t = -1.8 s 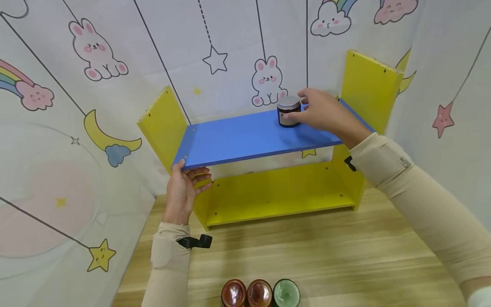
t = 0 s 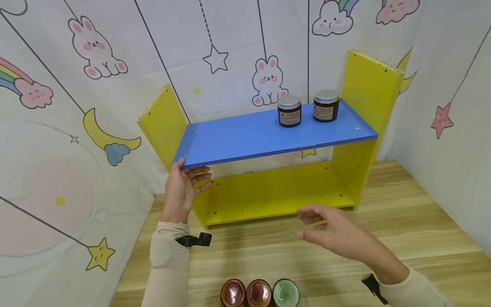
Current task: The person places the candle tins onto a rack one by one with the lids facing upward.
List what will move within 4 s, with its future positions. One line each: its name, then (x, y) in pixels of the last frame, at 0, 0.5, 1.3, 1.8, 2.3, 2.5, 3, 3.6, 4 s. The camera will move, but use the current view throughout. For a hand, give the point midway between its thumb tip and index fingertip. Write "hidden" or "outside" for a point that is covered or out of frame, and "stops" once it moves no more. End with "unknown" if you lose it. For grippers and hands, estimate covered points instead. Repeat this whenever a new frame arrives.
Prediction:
right hand: (291, 220) (293, 237) (294, 253) (290, 265) (285, 282) (283, 286) (280, 289) (277, 290) (275, 291)

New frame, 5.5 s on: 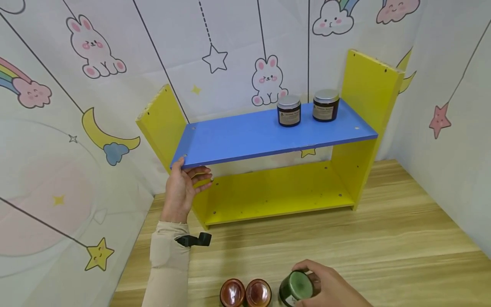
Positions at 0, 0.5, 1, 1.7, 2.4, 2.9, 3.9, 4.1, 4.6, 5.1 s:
right hand: (289, 282) (296, 281) (295, 286) (289, 283) (282, 281) (283, 278) (280, 279) (280, 282) (278, 285) (281, 282)

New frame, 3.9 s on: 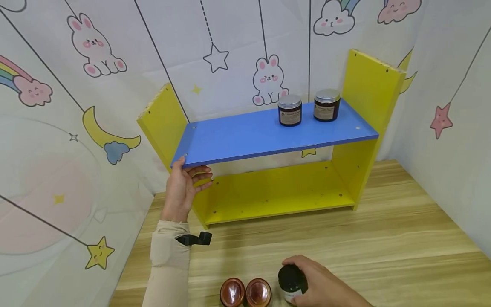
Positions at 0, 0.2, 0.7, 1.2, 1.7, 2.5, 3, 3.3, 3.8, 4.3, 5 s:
green candle jar with dark lid: (292, 283) (292, 283) (290, 285) (290, 286) (290, 287) (290, 286) (291, 284) (290, 280) (289, 272) (290, 257) (289, 236)
right hand: (280, 279) (280, 282) (278, 284) (281, 282) (282, 281) (282, 282) (282, 280) (282, 275) (281, 267) (283, 252) (282, 230)

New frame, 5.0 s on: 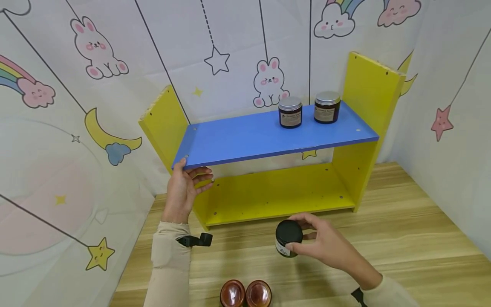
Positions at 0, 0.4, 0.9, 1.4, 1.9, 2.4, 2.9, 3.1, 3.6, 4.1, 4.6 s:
green candle jar with dark lid: (289, 238) (289, 227) (288, 217) (288, 208) (286, 194) (286, 180) (282, 166) (281, 161) (280, 148) (279, 139) (278, 138)
right hand: (282, 232) (282, 221) (281, 211) (280, 202) (280, 188) (281, 173) (277, 159) (276, 154) (275, 140) (273, 131) (270, 129)

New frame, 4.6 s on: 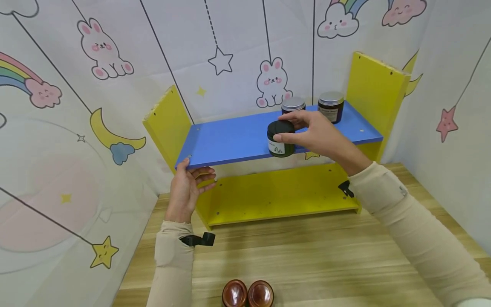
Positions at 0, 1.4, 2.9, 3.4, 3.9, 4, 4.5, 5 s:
green candle jar with dark lid: (281, 138) (271, 129) (265, 121) stops
right hand: (273, 129) (262, 122) (256, 112) (259, 105) (274, 111) (276, 118) (279, 165) (279, 210)

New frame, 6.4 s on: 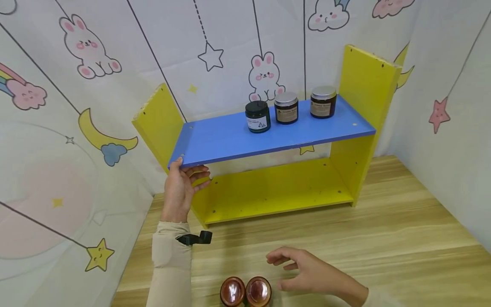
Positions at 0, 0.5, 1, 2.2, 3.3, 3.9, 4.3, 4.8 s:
amber candle jar with black lid: (259, 291) (259, 291) (257, 291) (259, 290) (271, 287) (277, 285) (282, 284) (283, 283)
right hand: (266, 267) (261, 283) (256, 287) (248, 288) (263, 282) (275, 279) (282, 280) (280, 279)

